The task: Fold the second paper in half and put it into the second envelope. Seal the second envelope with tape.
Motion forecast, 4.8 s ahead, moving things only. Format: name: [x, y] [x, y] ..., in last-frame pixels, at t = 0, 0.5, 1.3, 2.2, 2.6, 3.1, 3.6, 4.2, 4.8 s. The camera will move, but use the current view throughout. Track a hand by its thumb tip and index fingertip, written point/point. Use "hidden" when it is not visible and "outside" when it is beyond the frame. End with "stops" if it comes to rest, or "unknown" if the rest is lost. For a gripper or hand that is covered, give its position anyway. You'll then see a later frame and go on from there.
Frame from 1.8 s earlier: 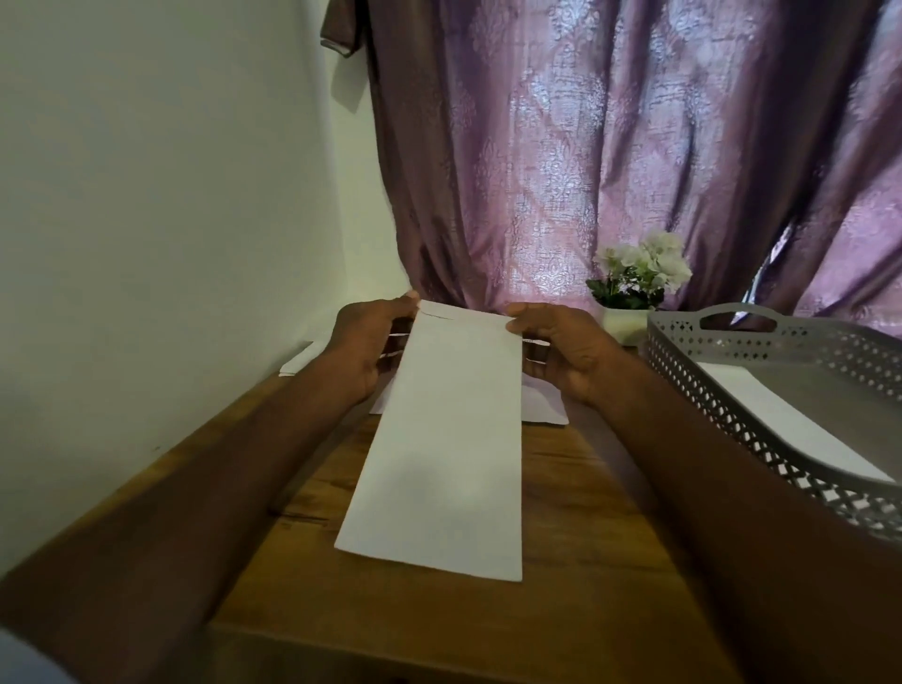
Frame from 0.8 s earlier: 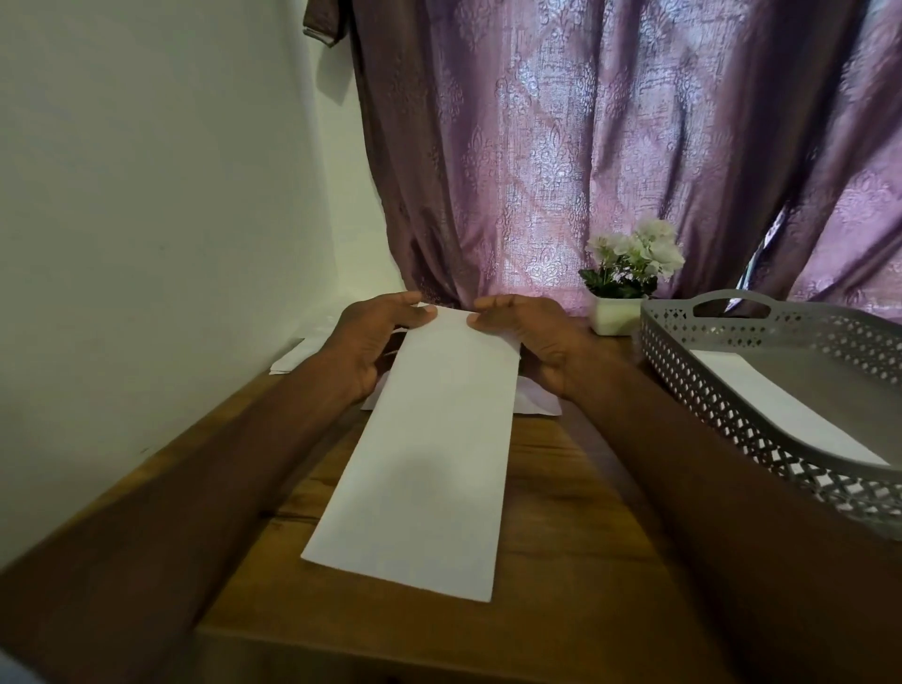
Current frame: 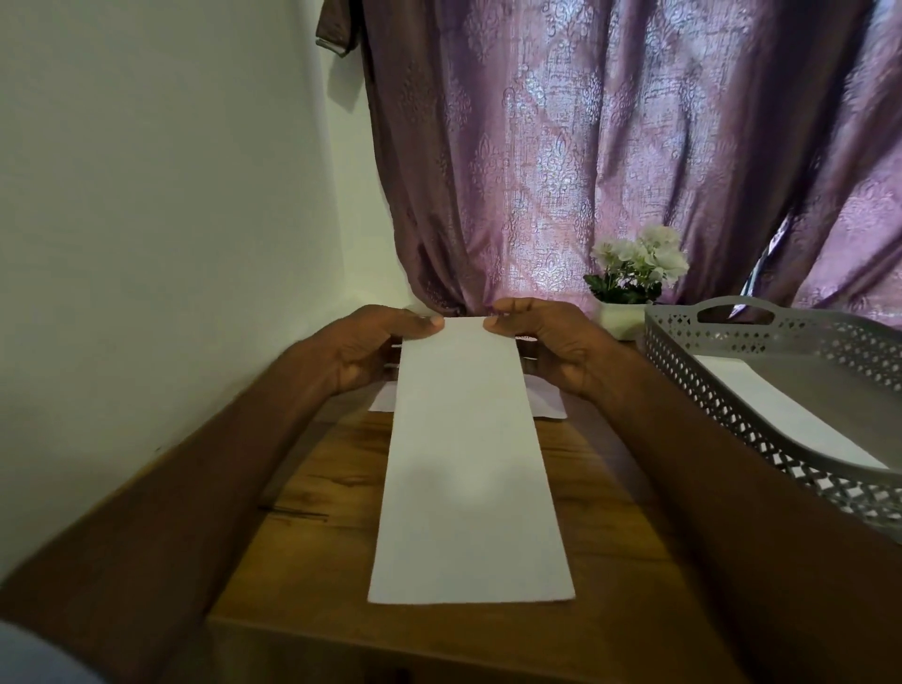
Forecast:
white envelope: [467, 454] [476, 452] [360, 458] [425, 495] [440, 493] [444, 495] [480, 499] stops
small roll of stamps: hidden hidden hidden [586, 386] [586, 386] [586, 386] [578, 372] [572, 360] [545, 319]
left hand: [439, 326]/[436, 332] [433, 334]/[440, 321] [302, 444]/[301, 433] [369, 481]/[367, 431] [370, 480]/[366, 430] [373, 478]/[377, 430] [440, 398]/[455, 361] [508, 349]/[516, 323] [513, 334]/[506, 308]
right hand: [485, 330]/[489, 308] [470, 341]/[471, 341] [437, 492]/[422, 449] [460, 488]/[467, 437] [510, 466]/[523, 411] [515, 474]/[542, 470] [578, 351]/[558, 321] [574, 362]/[573, 325] [551, 338]/[549, 291]

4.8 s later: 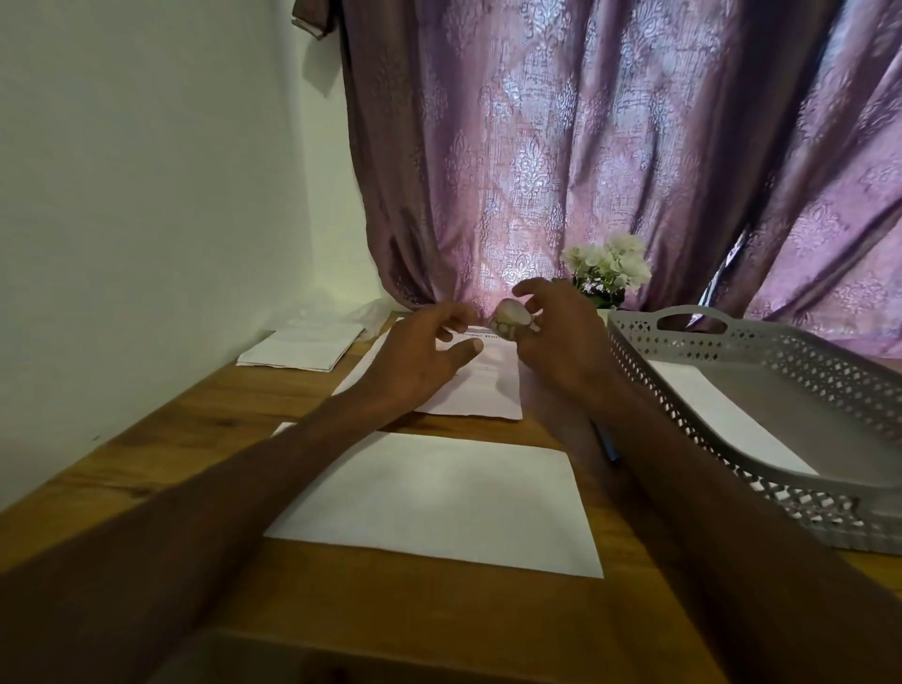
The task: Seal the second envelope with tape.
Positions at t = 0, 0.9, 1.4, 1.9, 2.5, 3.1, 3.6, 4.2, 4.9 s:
small roll of stamps: [510, 319] [482, 316] [493, 328] hidden hidden hidden hidden hidden hidden
left hand: [478, 333]/[472, 306] [461, 314]/[461, 308] [469, 320]/[466, 317] [466, 333]/[460, 331] [461, 326]/[450, 306] [460, 325]/[457, 297] [458, 327]/[459, 291] [464, 320]/[467, 324] [462, 317]/[455, 317]
right hand: [516, 338]/[516, 291] [463, 325]/[489, 283] [482, 332]/[502, 313] [527, 366]/[541, 354] [468, 340]/[469, 335] [466, 333]/[469, 337] [460, 331]/[462, 339] [470, 333]/[474, 341] [469, 326]/[472, 336]

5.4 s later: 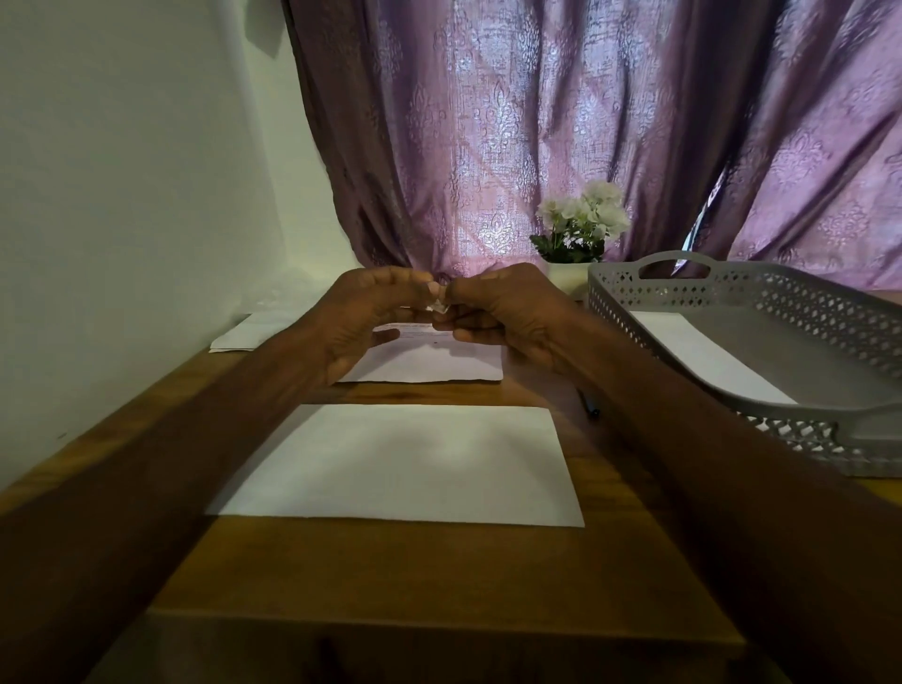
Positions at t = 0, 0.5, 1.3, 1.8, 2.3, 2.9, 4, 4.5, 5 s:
small postage stamp sticker: [438, 300] [405, 266] [455, 278] [500, 350] [554, 489] [558, 493] [558, 496] [555, 489] [552, 483]
left hand: [437, 284]/[436, 292] [399, 258]/[400, 264] [429, 276]/[426, 272] [482, 368]/[479, 369] [509, 468]/[523, 418] [520, 484]/[535, 415] [546, 461]/[511, 435] [542, 479]/[521, 441] [537, 474]/[511, 433]
right hand: [435, 295]/[441, 304] [455, 277]/[465, 291] [463, 281]/[466, 267] [502, 351]/[486, 329] [558, 490]/[515, 438] [558, 481]/[513, 444] [564, 482]/[552, 432] [525, 496]/[570, 471] [548, 535]/[587, 493]

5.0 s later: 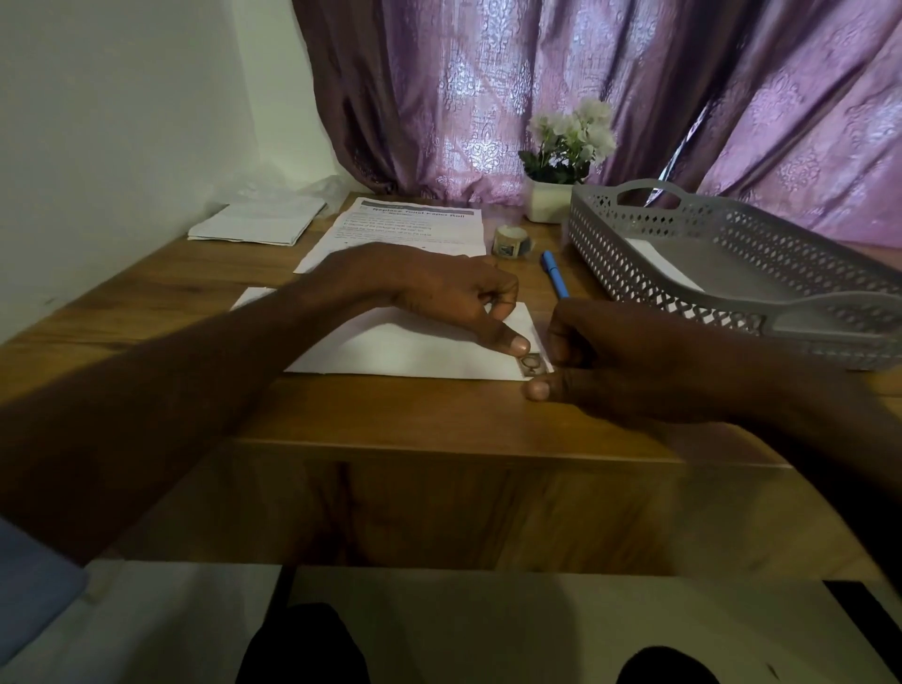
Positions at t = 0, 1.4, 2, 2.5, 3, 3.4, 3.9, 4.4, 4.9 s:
left hand: [520, 355]/[497, 325] [525, 339]/[496, 326] [522, 338]/[496, 324] [523, 339]/[495, 324] [524, 340]/[497, 324] [522, 337]/[498, 324] [529, 332]/[497, 322] [531, 296]/[491, 303] [277, 275]/[224, 252]
right hand: [530, 394]/[563, 366] [513, 347]/[556, 351] [511, 370]/[553, 357] [536, 349]/[557, 334] [545, 326]/[546, 332] [530, 329]/[547, 331] [513, 354]/[557, 349] [541, 310]/[546, 347] [530, 305]/[546, 333]

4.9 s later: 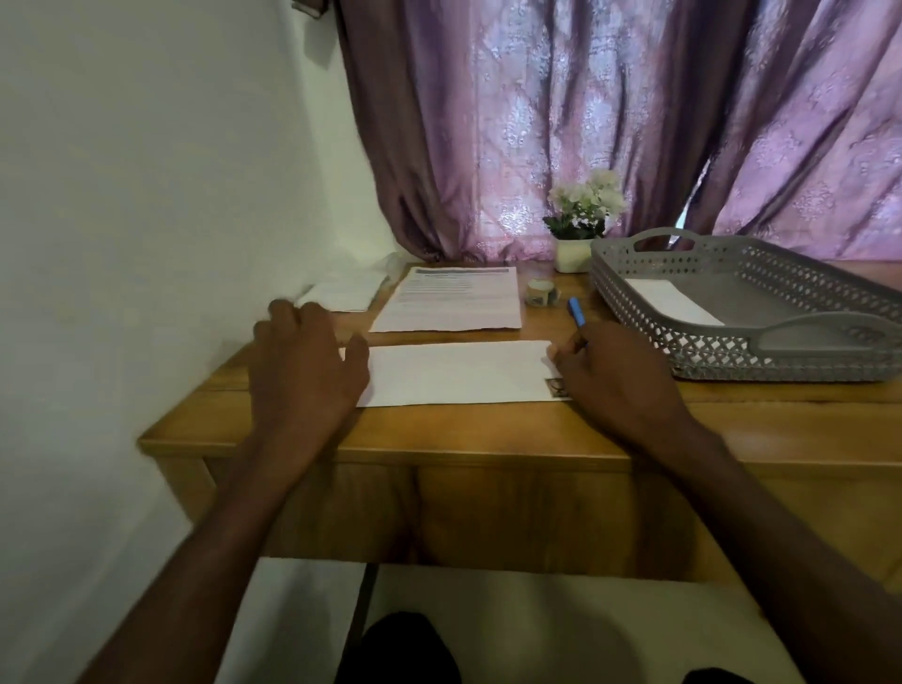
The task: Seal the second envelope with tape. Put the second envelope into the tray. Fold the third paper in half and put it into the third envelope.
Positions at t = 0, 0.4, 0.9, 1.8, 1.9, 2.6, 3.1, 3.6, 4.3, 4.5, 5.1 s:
white envelope: [437, 372] [420, 376] [447, 354] [672, 131] [683, 183] [684, 308] stops
small postage stamp sticker: [558, 386] hidden hidden [667, 272] [668, 303] hidden hidden hidden hidden hidden hidden
printed sheet of paper: [455, 299] [455, 299] [455, 299] [455, 299] [455, 299] [455, 299] [455, 299] [455, 299] [455, 299] [440, 314] [435, 321]
left hand: [363, 335]/[327, 322] [360, 360]/[325, 404] [334, 351]/[317, 326] [552, 50]/[546, 36] [579, 99]/[574, 89] [615, 238]/[620, 236] [615, 257]/[605, 253] [586, 236]/[585, 247] [421, 289]/[392, 292] [426, 289]/[391, 290] [414, 282]/[395, 286]
right hand: [551, 343]/[567, 365] [539, 358]/[568, 376] [546, 349]/[566, 341] [728, 134]/[716, 137] [737, 190]/[730, 189] [727, 322]/[743, 313] [702, 321]/[718, 310] [664, 230]/[666, 230] [446, 314]/[458, 320] [449, 323]/[460, 324] [443, 331]/[452, 321]

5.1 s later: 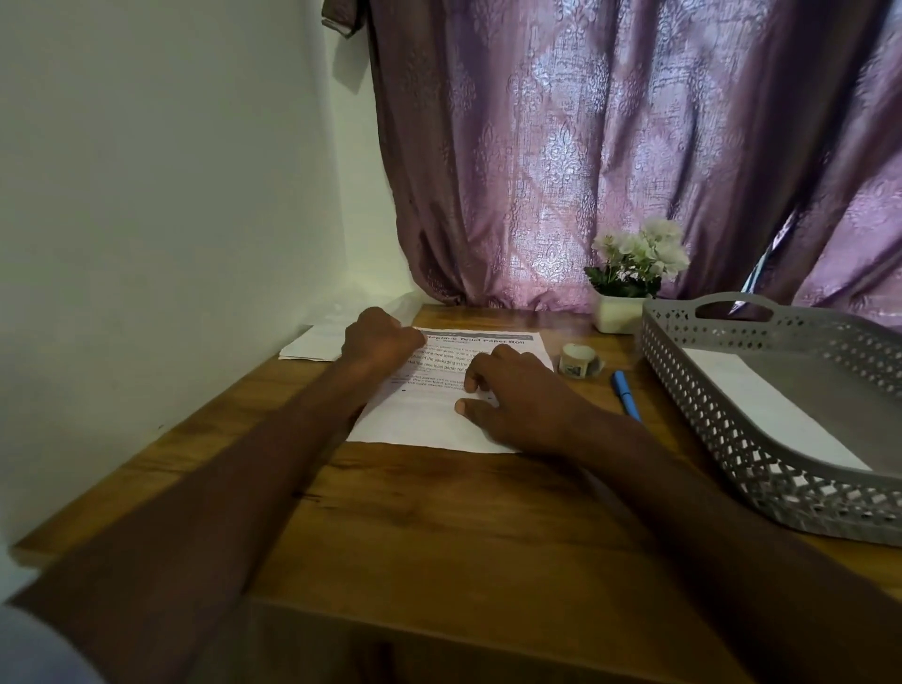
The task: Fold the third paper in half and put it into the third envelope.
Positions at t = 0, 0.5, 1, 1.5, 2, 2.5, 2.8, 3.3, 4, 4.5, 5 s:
printed sheet of paper: [444, 386] [448, 380] [454, 368] [476, 391] [476, 379] [471, 378] [473, 375] [472, 365] [463, 362] [457, 357] [484, 353]
left hand: [425, 334]/[403, 335] [422, 305]/[412, 318] [408, 296]/[396, 288] [409, 297]/[410, 302] [396, 305]/[399, 292] [383, 291]/[399, 292] [377, 275]/[388, 280] [404, 298]/[408, 298] [405, 308]/[404, 307] [395, 316]/[400, 303] [392, 304]/[407, 303]
right hand: [453, 404]/[465, 389] [450, 405]/[459, 391] [474, 351]/[478, 344] [526, 300]/[541, 286] [553, 307]/[548, 285] [554, 291]/[545, 295] [562, 299]/[563, 271] [533, 295]/[549, 283] [543, 302]/[555, 290] [550, 312]/[550, 288] [569, 315]/[551, 294]

